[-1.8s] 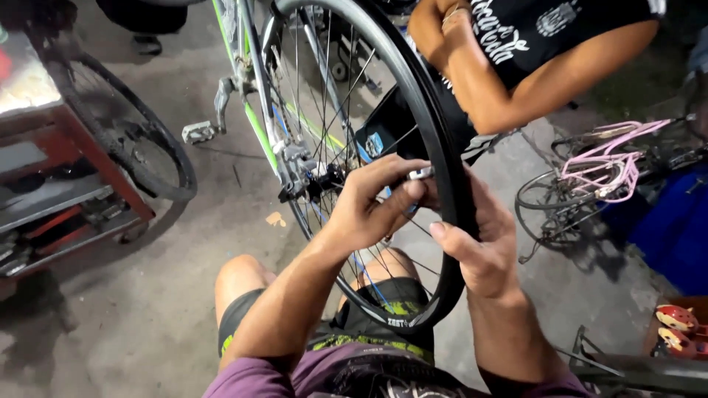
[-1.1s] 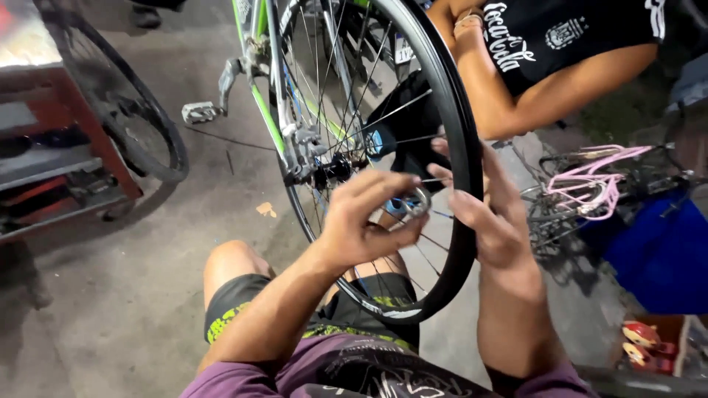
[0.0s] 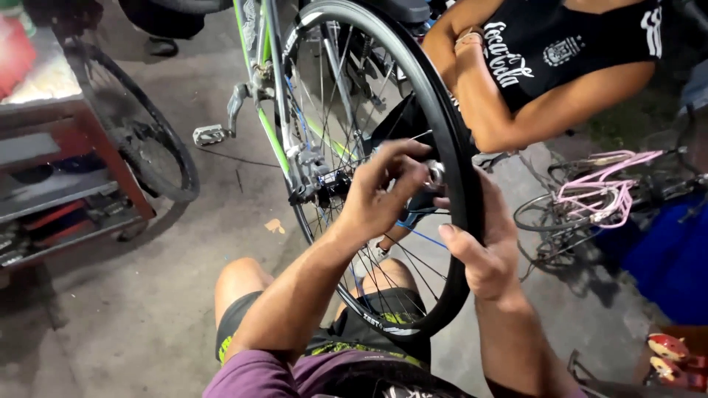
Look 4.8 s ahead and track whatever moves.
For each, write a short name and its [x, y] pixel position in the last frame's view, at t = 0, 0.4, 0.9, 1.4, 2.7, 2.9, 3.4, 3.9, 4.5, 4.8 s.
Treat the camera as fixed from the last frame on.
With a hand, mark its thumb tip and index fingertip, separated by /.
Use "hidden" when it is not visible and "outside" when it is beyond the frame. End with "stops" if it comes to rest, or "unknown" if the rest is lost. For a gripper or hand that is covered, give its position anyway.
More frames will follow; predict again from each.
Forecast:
round silver spoke wrench: [435, 172] [434, 176] [434, 180] [414, 178] [434, 176] [437, 183] [437, 184] [437, 207] [420, 162] [430, 163]
left hand: [427, 171]/[429, 144] [439, 192]/[442, 160] [431, 190]/[442, 164] [427, 200]/[418, 180] [434, 190]/[436, 162] [427, 172]/[427, 165] [436, 192]/[433, 157] [447, 228]/[436, 191] [430, 179]/[418, 147] [431, 177]/[439, 152]
right hand: [443, 228]/[466, 166] [446, 223]/[467, 164] [443, 233]/[467, 174] [439, 257]/[447, 195] [445, 235]/[466, 176] [439, 241]/[460, 174] [444, 239]/[469, 180] [455, 233]/[468, 163] [447, 235]/[448, 182] [435, 234]/[448, 153]

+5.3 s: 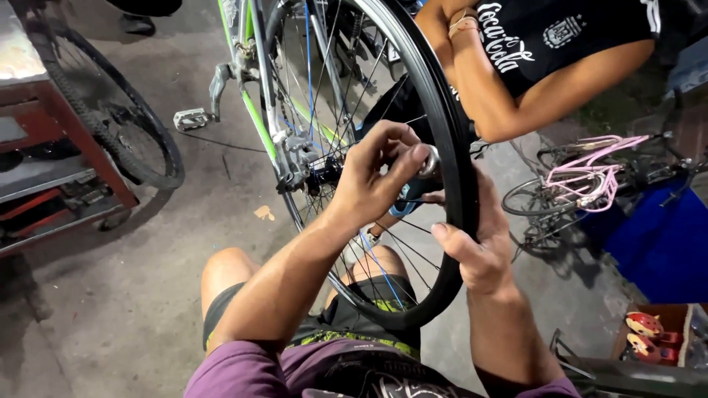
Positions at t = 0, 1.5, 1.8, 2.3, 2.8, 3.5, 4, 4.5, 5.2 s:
round silver spoke wrench: [427, 161] [418, 219] [413, 214] [406, 207] hidden hidden hidden hidden hidden
black-rimmed spoked bicycle wheel: [365, 160] [400, 188] [421, 198] [458, 210] [460, 206] [467, 191] [443, 171] [438, 174] [426, 172]
left hand: [423, 150]/[423, 136] [428, 243]/[423, 206] [431, 248]/[420, 212] [428, 210]/[423, 180] [448, 228]/[448, 194] [442, 224]/[442, 186] [416, 225]/[415, 184] [418, 230]/[423, 197] [420, 220]/[426, 192]
right hand: [436, 228]/[458, 157] [431, 229]/[429, 169] [428, 231]/[419, 156] [462, 258]/[449, 194] [464, 263]/[454, 188] [459, 262]/[486, 200] [447, 264]/[448, 194] [442, 266]/[456, 193] [423, 258]/[453, 197]

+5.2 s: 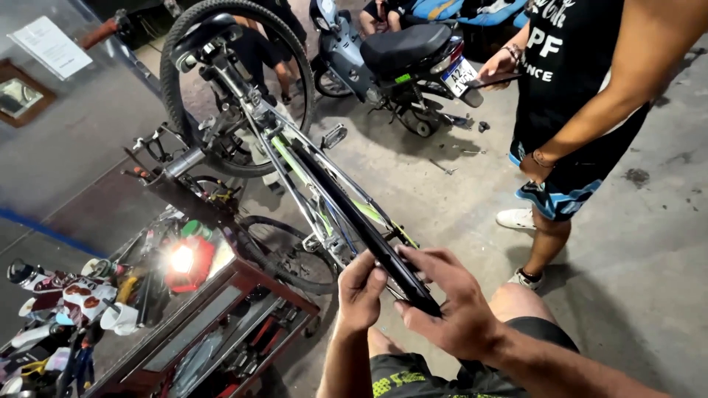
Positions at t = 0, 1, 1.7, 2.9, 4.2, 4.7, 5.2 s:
round silver spoke wrench: hidden hidden [381, 268] [352, 244] [374, 247] [362, 248] [350, 239]
black-rimmed spoked bicycle wheel: [367, 238] [362, 238] [357, 263] [341, 256] [323, 248] [325, 239] [342, 235]
left hand: [381, 275]/[393, 246] [375, 269]/[388, 244] [416, 305]/[411, 293] [371, 251]/[353, 223] [364, 228]/[370, 233] [358, 259]/[381, 236] [385, 272]/[367, 238]
right hand: [401, 305]/[404, 244] [399, 300]/[398, 240] [379, 290]/[356, 246] [372, 287]/[357, 240] [363, 288]/[357, 222] [373, 287]/[365, 230] [386, 306]/[374, 245]

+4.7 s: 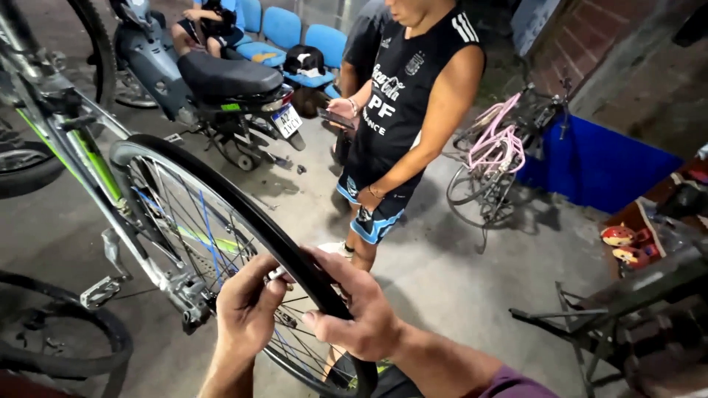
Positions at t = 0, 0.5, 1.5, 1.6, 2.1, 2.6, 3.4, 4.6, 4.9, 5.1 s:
round silver spoke wrench: [277, 274] [261, 266] [229, 247] [238, 239] [250, 233] [236, 250] [248, 259] [257, 265] [269, 272] [262, 266]
black-rimmed spoked bicycle wheel: [241, 265] [262, 259] [227, 268] [223, 269] [232, 266] [245, 256] [256, 259] [232, 260] [229, 270] [226, 269]
left hand: [278, 287]/[294, 259] [272, 307]/[249, 269] [255, 255]/[223, 231] [267, 246]/[232, 224] [275, 248]/[246, 220] [257, 257]/[225, 239] [259, 264]/[237, 244] [250, 269]/[243, 260] [271, 282]/[271, 260] [258, 272]/[269, 249]
right hand: [310, 315]/[296, 250] [315, 336]/[299, 268] [304, 316]/[294, 279] [303, 315]/[292, 280] [307, 317]/[294, 281] [308, 331]/[290, 296] [286, 302]/[273, 237] [290, 316]/[286, 246] [289, 323]/[285, 246] [293, 320]/[280, 249]

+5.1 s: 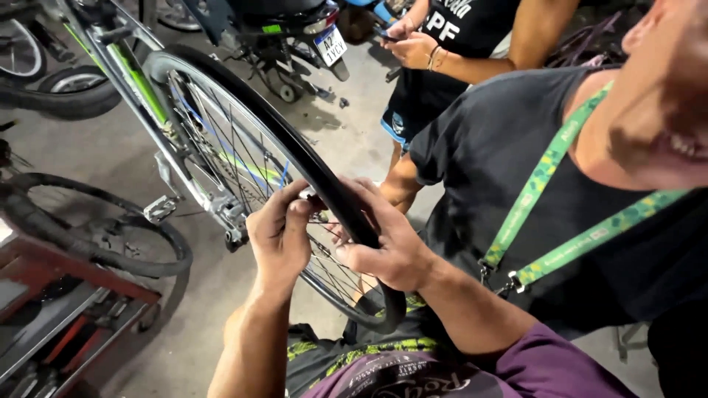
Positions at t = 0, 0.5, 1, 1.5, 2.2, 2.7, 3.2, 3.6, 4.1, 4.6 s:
round silver spoke wrench: [308, 193] [313, 196] [319, 198] [284, 165] [291, 158] [307, 174] [314, 188] [320, 187] [313, 183] [321, 190]
black-rimmed spoked bicycle wheel: [271, 193] [271, 194] [273, 204] [268, 208] [274, 206] [276, 211] [269, 209] [273, 210] [270, 210] [276, 210]
left hand: [303, 199]/[314, 177] [316, 187]/[331, 188] [335, 214]/[318, 209] [310, 170]/[271, 148] [313, 171]/[287, 145] [311, 176]/[305, 152] [331, 200]/[331, 172] [309, 187]/[308, 171] [313, 186]/[316, 167] [335, 198]/[336, 177]
right hand: [337, 250]/[326, 178] [346, 253]/[340, 209] [348, 255]/[338, 193] [354, 278]/[339, 213] [370, 277]/[354, 207] [351, 246]/[340, 165] [348, 250]/[324, 174] [352, 246]/[339, 174] [343, 247]/[330, 169] [347, 253]/[336, 176]

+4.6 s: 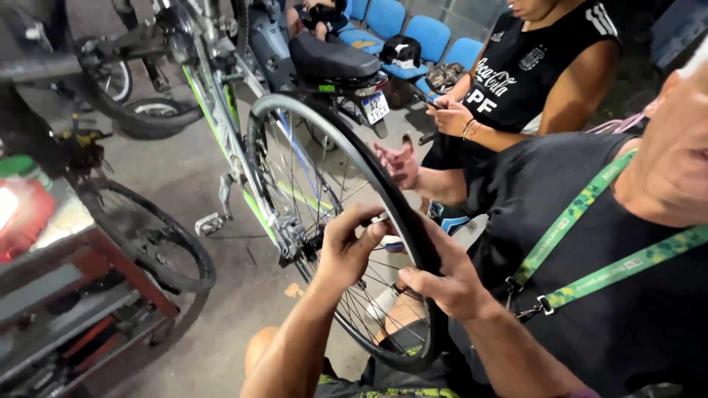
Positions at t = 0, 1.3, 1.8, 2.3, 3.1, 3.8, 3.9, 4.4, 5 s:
round silver spoke wrench: [381, 219] [358, 232] [372, 220] [386, 226] [386, 236] [388, 237] [392, 239] [395, 258] [393, 251]
black-rimmed spoked bicycle wheel: [341, 230] [327, 229] [332, 232] [337, 229] [341, 230] [343, 224] [340, 232] [338, 261] [340, 255]
left hand: [392, 227]/[394, 211] [378, 244]/[353, 215] [389, 234]/[370, 205] [395, 238]/[388, 207] [388, 247]/[391, 227] [401, 254]/[384, 223] [403, 256]/[391, 235] [404, 278]/[393, 257] [399, 272]/[387, 256]
right hand: [396, 277]/[395, 209] [400, 284]/[391, 232] [405, 293]/[399, 243] [397, 279]/[408, 219] [397, 276]/[408, 219] [412, 270]/[413, 226] [411, 291]/[403, 246] [424, 323]/[399, 287] [423, 318]/[407, 276]

